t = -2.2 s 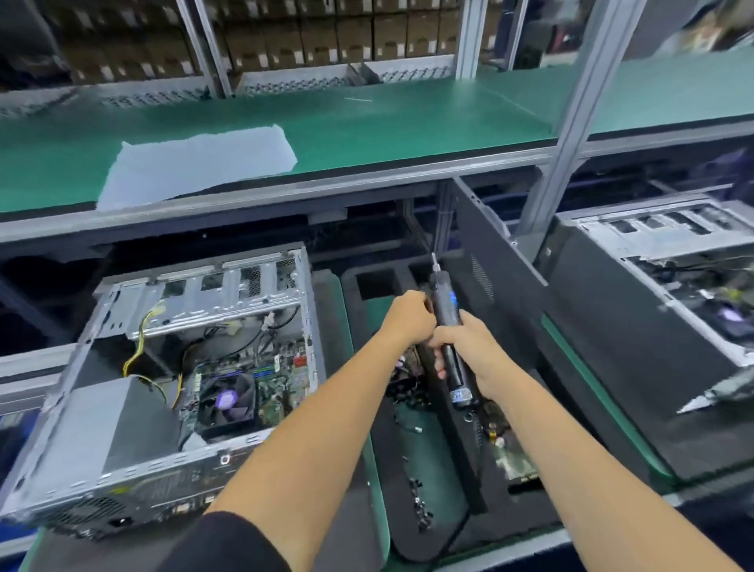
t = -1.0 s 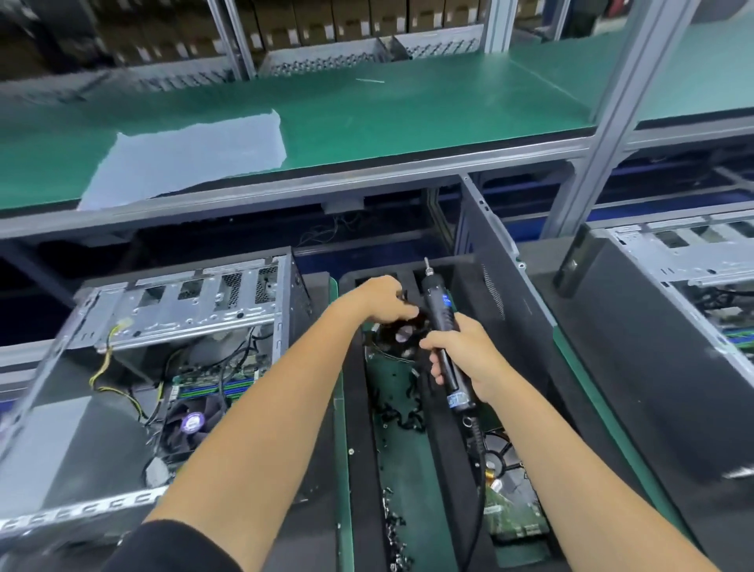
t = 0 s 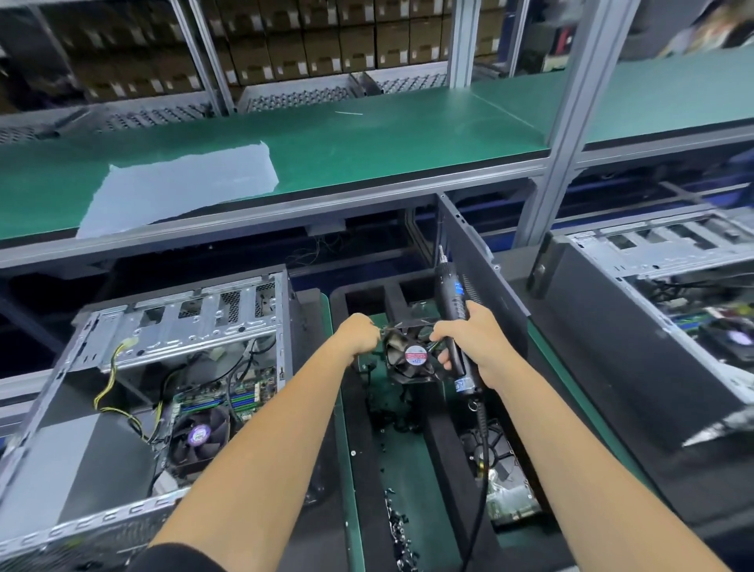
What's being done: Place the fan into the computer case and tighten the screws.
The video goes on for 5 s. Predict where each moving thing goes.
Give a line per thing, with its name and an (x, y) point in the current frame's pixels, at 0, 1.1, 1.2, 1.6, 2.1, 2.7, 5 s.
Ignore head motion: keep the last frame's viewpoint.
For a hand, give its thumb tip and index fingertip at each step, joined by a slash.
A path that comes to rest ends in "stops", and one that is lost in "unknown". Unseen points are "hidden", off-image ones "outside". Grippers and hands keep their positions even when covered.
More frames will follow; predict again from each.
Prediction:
black electric screwdriver: (455, 324) (231, 338) (217, 347) (236, 358) (277, 358) (427, 391) (440, 445)
black cooling fan with red and white label: (413, 354) (152, 385) (143, 410) (159, 473) (169, 472) (160, 477) (160, 477)
left hand: (373, 331)/(377, 339) (158, 348)/(159, 350) (152, 376)/(158, 371) (162, 475)/(163, 459) (190, 447)/(173, 459) (387, 414)/(378, 426) unknown
right hand: (432, 338)/(442, 320) (189, 351)/(213, 328) (177, 365)/(199, 341) (199, 372)/(218, 350) (238, 370)/(261, 348) (402, 393)/(411, 372) (421, 454)/(427, 443)

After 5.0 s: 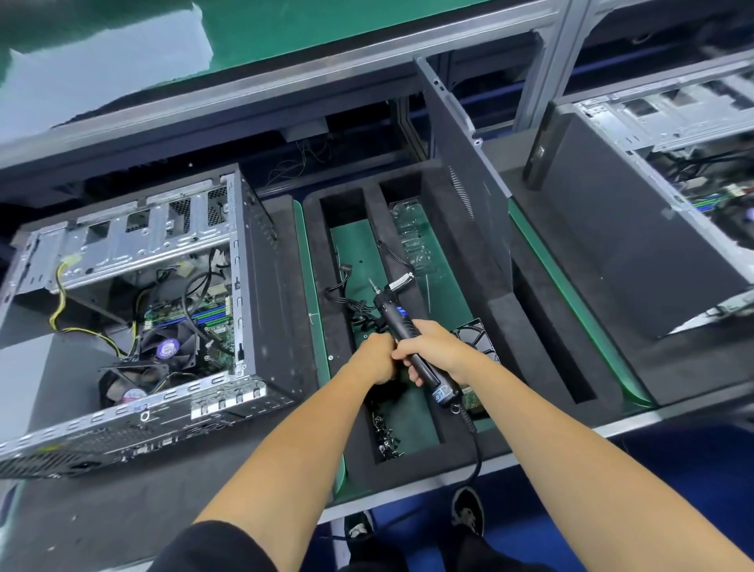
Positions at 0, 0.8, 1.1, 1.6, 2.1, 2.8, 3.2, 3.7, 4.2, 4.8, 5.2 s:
black electric screwdriver: (415, 346) (414, 344) (416, 346) (415, 308) (396, 289) (210, 335) (163, 422) (161, 476) (113, 530) outside outside
right hand: (396, 355)/(402, 344) (397, 357)/(403, 346) (397, 359)/(401, 346) (395, 323)/(401, 307) (374, 304)/(381, 286) (156, 349)/(175, 302) (96, 461)/(140, 386) (89, 513)/(145, 436) (60, 562)/(98, 495) outside/(92, 537) outside

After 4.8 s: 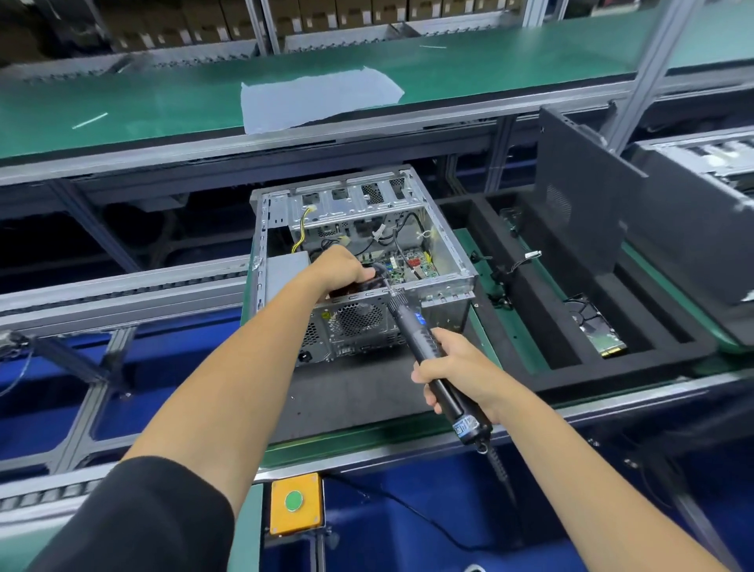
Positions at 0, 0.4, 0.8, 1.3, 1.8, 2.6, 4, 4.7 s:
black electric screwdriver: (434, 364) (439, 379) (442, 393) (432, 392) (425, 390) (417, 392) (444, 338) (570, 288)
left hand: (372, 272)/(352, 277) (373, 274)/(367, 286) (373, 291)/(357, 290) (355, 295)/(351, 276) (356, 293)/(351, 281) (364, 289)/(369, 294) (372, 283)/(371, 293) (524, 235)/(527, 246)
right hand: (410, 376)/(412, 338) (421, 397)/(421, 366) (425, 411)/(428, 384) (414, 409)/(415, 385) (404, 406)/(407, 377) (395, 405)/(402, 382) (415, 337)/(426, 328) (549, 282)/(556, 281)

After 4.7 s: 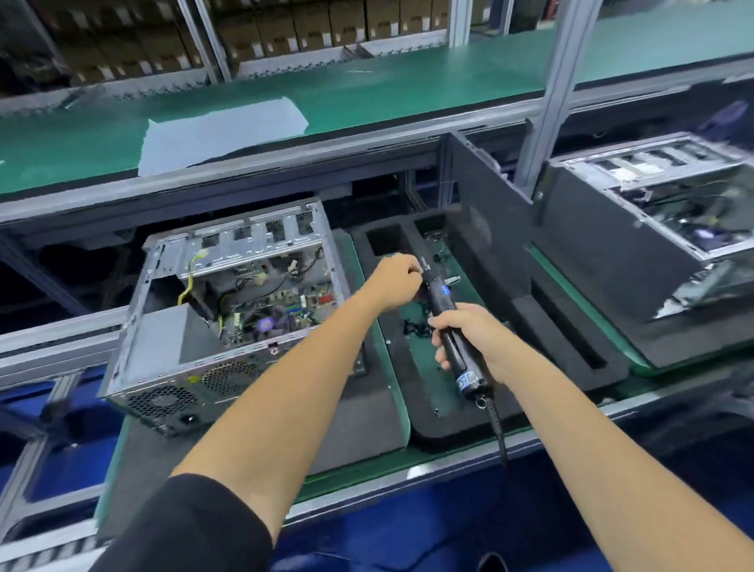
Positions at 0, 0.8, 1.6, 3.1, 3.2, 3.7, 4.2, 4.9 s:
black electric screwdriver: (450, 330) (467, 340) (468, 345) (489, 341) (488, 334) (476, 302) (359, 350) (216, 455)
left hand: (409, 273)/(411, 285) (434, 382)/(434, 373) (434, 378)/(437, 377) (448, 345)/(456, 346) (437, 313)/(448, 312) (414, 229)/(423, 225) (301, 245)/(311, 253) (213, 335)/(211, 349)
right hand: (428, 325)/(436, 323) (447, 337)/(454, 333) (449, 342)/(456, 338) (467, 342)/(471, 337) (468, 340)/(472, 332) (455, 317)/(452, 287) (330, 376)/(333, 340) (187, 482)/(198, 442)

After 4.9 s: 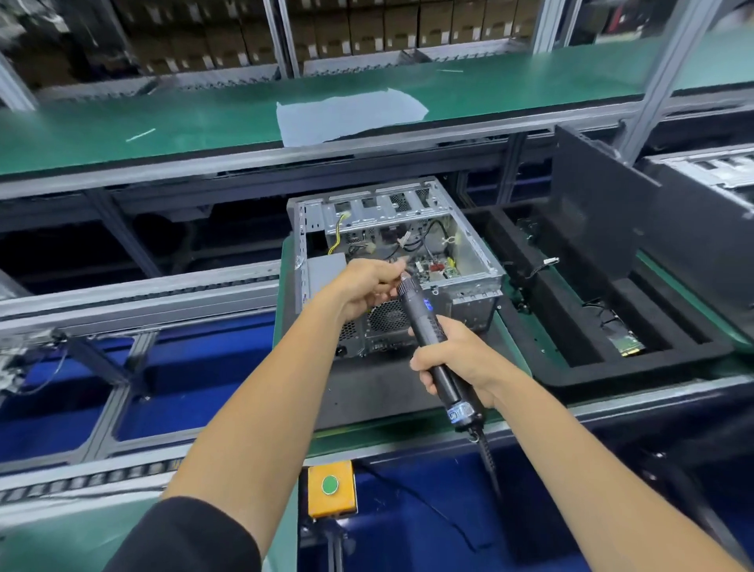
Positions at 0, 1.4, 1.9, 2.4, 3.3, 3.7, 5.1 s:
black electric screwdriver: (435, 349) (442, 370) (430, 384) (414, 384) (403, 388) (397, 387) (620, 295)
left hand: (406, 266)/(405, 277) (380, 281)/(372, 294) (373, 287)/(372, 296) (370, 289)/(381, 290) (367, 289)/(380, 291) (367, 288)/(380, 290) (559, 245)/(567, 255)
right hand: (413, 367)/(417, 340) (426, 391)/(420, 360) (413, 406)/(409, 373) (396, 402)/(399, 371) (377, 400)/(383, 371) (374, 396)/(381, 370) (597, 293)/(597, 285)

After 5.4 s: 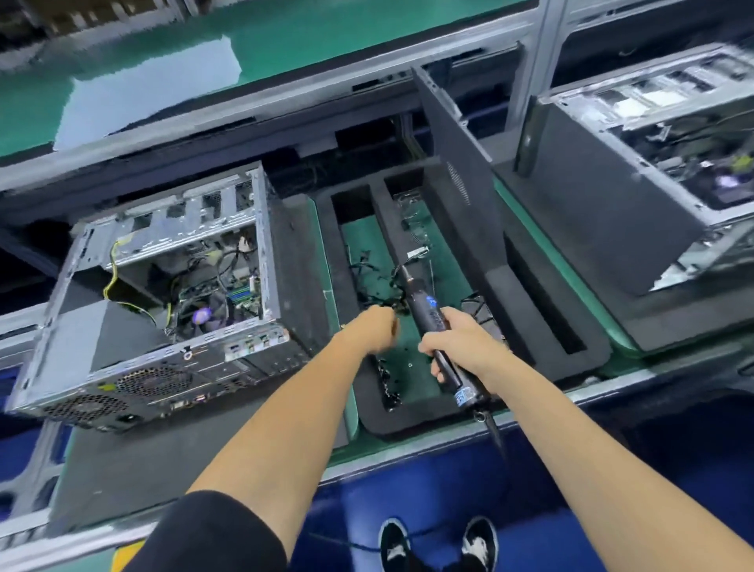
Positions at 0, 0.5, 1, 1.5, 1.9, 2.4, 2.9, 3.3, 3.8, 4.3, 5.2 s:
left hand: (387, 333)/(386, 341) (398, 363)/(402, 361) (402, 371)/(409, 362) (404, 384)/(413, 381) (389, 342)/(393, 337) (395, 354)/(397, 352) (396, 372)/(402, 370) (398, 370)/(404, 362) (399, 358)/(402, 351) (398, 371)/(409, 368) (396, 331)/(400, 334)

